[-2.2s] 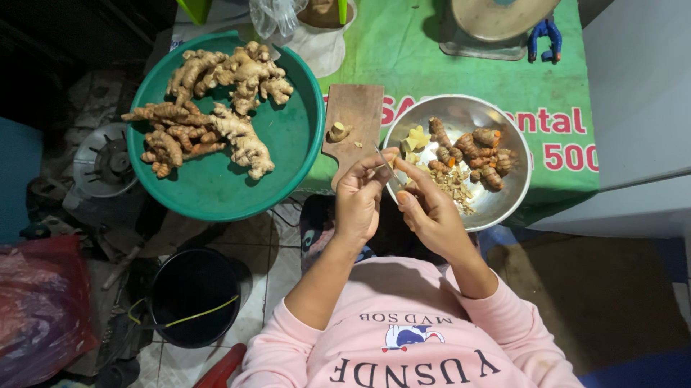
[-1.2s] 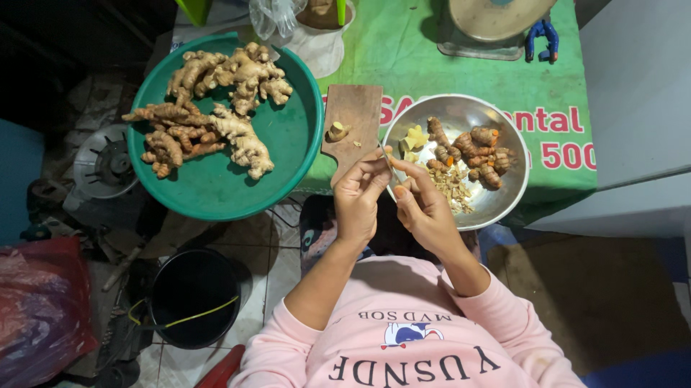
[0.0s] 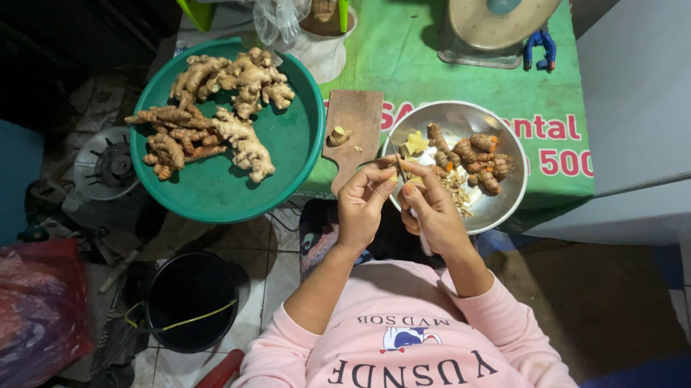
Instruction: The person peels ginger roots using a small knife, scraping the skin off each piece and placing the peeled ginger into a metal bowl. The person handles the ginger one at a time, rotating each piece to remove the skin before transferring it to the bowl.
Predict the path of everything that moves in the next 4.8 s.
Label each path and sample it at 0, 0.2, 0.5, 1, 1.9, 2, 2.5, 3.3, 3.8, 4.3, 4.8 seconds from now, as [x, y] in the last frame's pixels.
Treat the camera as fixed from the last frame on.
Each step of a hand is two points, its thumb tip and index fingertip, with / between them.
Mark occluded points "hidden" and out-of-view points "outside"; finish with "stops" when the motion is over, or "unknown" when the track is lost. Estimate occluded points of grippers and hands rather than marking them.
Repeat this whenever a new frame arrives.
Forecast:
small knife: [404, 176] [405, 178] [411, 166] [451, 151] [449, 162] [448, 162] [442, 161] [389, 186] [384, 183] [388, 180] [390, 180]
left hand: [392, 182]/[394, 174] [391, 183]/[393, 175] [386, 176]/[390, 168] [373, 167]/[380, 158] [385, 174]/[390, 164] [385, 174]/[389, 164] [379, 169]/[382, 162] [382, 178]/[382, 165] [378, 174]/[379, 168] [381, 176]/[383, 164] [382, 179]/[382, 173]
right hand: [408, 188]/[401, 166] [411, 187]/[402, 167] [424, 180]/[412, 164] [456, 167]/[447, 151] [440, 174]/[438, 169] [439, 174]/[440, 170] [444, 170]/[439, 151] [397, 206]/[393, 168] [393, 205]/[390, 170] [394, 201]/[390, 166] [395, 198]/[392, 165]

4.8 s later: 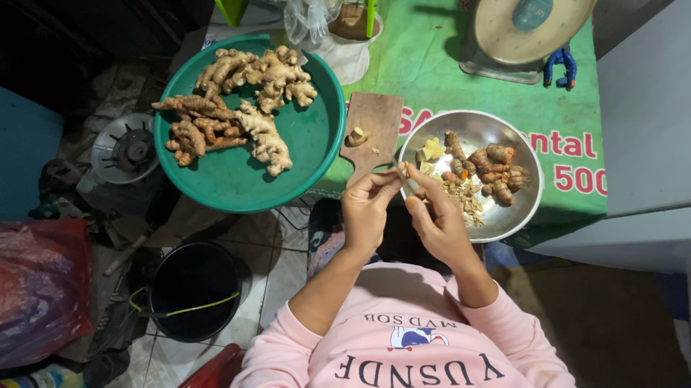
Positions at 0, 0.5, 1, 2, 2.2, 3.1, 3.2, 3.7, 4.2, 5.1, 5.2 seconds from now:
small knife: [407, 183] [403, 185] [403, 183] hidden hidden [351, 190] [348, 190] [348, 189] [352, 189] [326, 178] [322, 177]
small pale ginger piece: [402, 170] [399, 170] [398, 171] [391, 172] [385, 172] [346, 174] [342, 176] [341, 172] [347, 173] [331, 189] [328, 185]
left hand: [398, 183]/[399, 177] [396, 182]/[397, 177] [395, 183]/[396, 180] [381, 181]/[383, 163] [377, 180]/[379, 162] [334, 188]/[343, 170] [331, 187]/[339, 170] [333, 185]/[340, 171] [338, 186]/[343, 171] [322, 187]/[327, 174] [319, 187]/[324, 172]
right hand: [410, 202]/[410, 170] [408, 207]/[409, 171] [406, 205]/[408, 171] [453, 175]/[447, 168] [447, 177]/[452, 164] [363, 208]/[354, 174] [357, 207]/[349, 175] [352, 204]/[347, 175] [360, 206]/[354, 174] [340, 196]/[336, 176] [336, 195]/[331, 175]

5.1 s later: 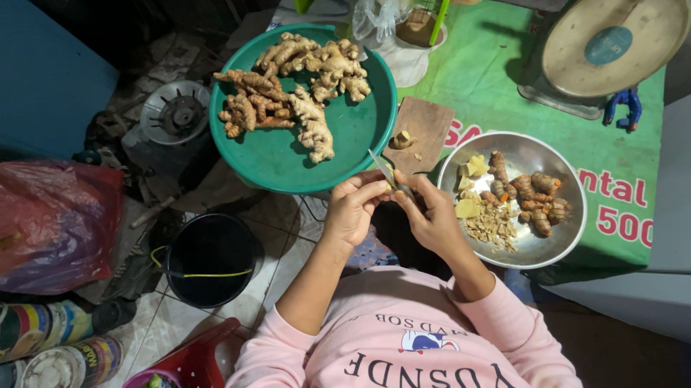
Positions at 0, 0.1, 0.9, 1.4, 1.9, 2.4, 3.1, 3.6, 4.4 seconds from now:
small knife: [387, 175] [384, 173] [377, 163] [446, 166] [508, 172] [378, 170] [384, 169] [383, 166] [389, 176]
small pale ginger piece: [388, 186] [386, 183] [381, 179] [381, 176] [381, 166] [379, 161] [377, 171] [377, 173] [378, 163]
left hand: [380, 184]/[387, 172] [376, 182]/[384, 170] [375, 178]/[380, 168] [373, 175]/[382, 163] [375, 172]/[378, 163] [370, 171]/[372, 161] [369, 169]/[373, 172] [369, 170]/[369, 170] [372, 172]/[368, 164]
right hand: [396, 195]/[397, 175] [394, 193]/[392, 174] [390, 184]/[384, 174] [458, 179]/[444, 178] [499, 199]/[502, 189] [394, 192]/[390, 153] [396, 193]/[387, 160] stops

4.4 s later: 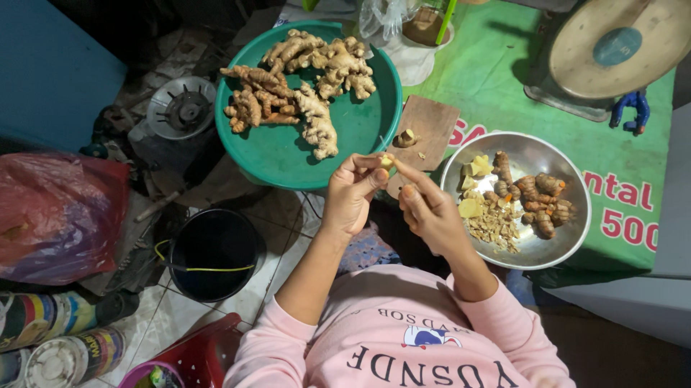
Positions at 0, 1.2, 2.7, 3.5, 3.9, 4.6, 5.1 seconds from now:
small knife: [397, 176] [385, 175] [402, 178] [521, 187] hidden hidden [480, 195]
small pale ginger piece: [387, 163] [381, 174] [385, 170] [382, 163] [396, 168] [411, 176] [437, 182]
left hand: [381, 172]/[377, 163] [376, 175]/[373, 167] [377, 172]/[373, 167] [377, 165]/[384, 155] [388, 168]/[400, 169] [401, 172]/[413, 175] [431, 184]/[439, 186]
right hand: [406, 191]/[398, 165] [396, 198]/[389, 171] [408, 188]/[401, 165] [509, 191]/[506, 179] [467, 203]/[463, 179] [433, 192]/[437, 188] [467, 197]/[471, 190]

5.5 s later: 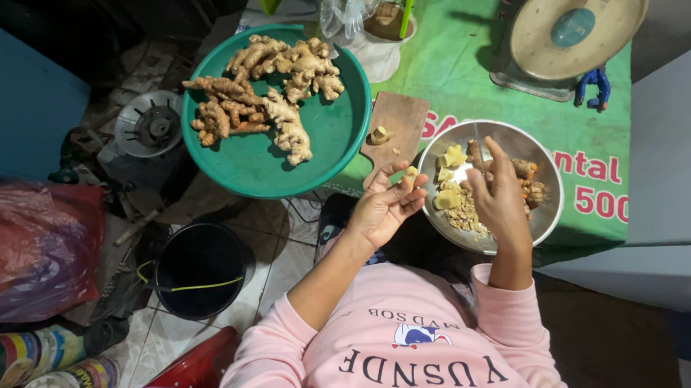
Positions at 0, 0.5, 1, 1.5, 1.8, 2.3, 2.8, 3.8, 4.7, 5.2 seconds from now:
small knife: [480, 154] [501, 158] [420, 183] hidden hidden hidden hidden [420, 192] [396, 169] [388, 172]
small pale ginger piece: [410, 176] [362, 163] [409, 195] [459, 163] stops
brown ginger knob with cut end: [379, 135] [379, 135] [379, 135] [379, 135] [379, 135] [379, 135] [379, 135] hidden [378, 153] [377, 154]
left hand: [404, 183]/[405, 168] [358, 165]/[358, 151] [402, 194]/[399, 191] [386, 187]/[388, 183] [386, 187]/[388, 183] [387, 189]/[388, 185] [388, 190]/[388, 185] [394, 152]/[393, 134] [380, 163]/[377, 150] [377, 162]/[375, 155]
right hand: [470, 170]/[486, 142] [482, 178]/[482, 170] [409, 206]/[412, 182] [472, 174]/[477, 157] [489, 186]/[490, 177] [460, 196]/[458, 188] [458, 210]/[458, 193] [409, 221]/[413, 209] [403, 201]/[410, 180] [395, 202]/[401, 182]

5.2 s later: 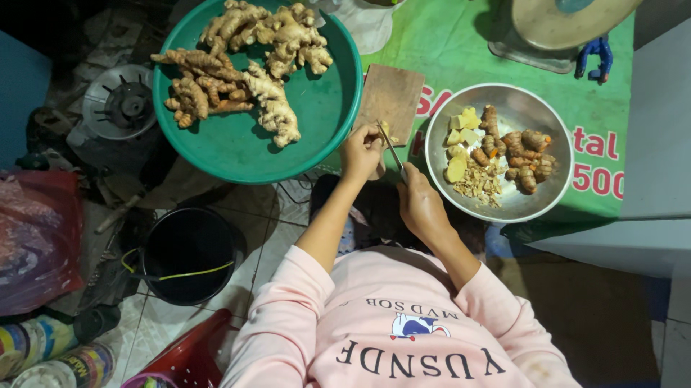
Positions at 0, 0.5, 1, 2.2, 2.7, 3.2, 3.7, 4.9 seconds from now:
small knife: [393, 152] [390, 151] [384, 145] [383, 147] [377, 135] [391, 124] [374, 120] [446, 134]
brown ginger knob with cut end: [379, 130] [378, 129] [378, 131] [378, 132] [380, 132] [379, 135] [375, 141] [455, 163]
left hand: [379, 139]/[377, 132] [371, 141]/[376, 130] [372, 142]/[376, 136] [375, 145]/[376, 139] [380, 142]/[376, 136] [379, 144]/[375, 132] [378, 149]/[372, 139] [444, 176]/[446, 144]
right hand: [400, 185]/[407, 163] [399, 182]/[404, 169] [394, 173]/[401, 169] [393, 179]/[399, 174] [390, 168]/[397, 158] [398, 158]/[401, 148] [389, 152]/[392, 141] [446, 166]/[441, 151]

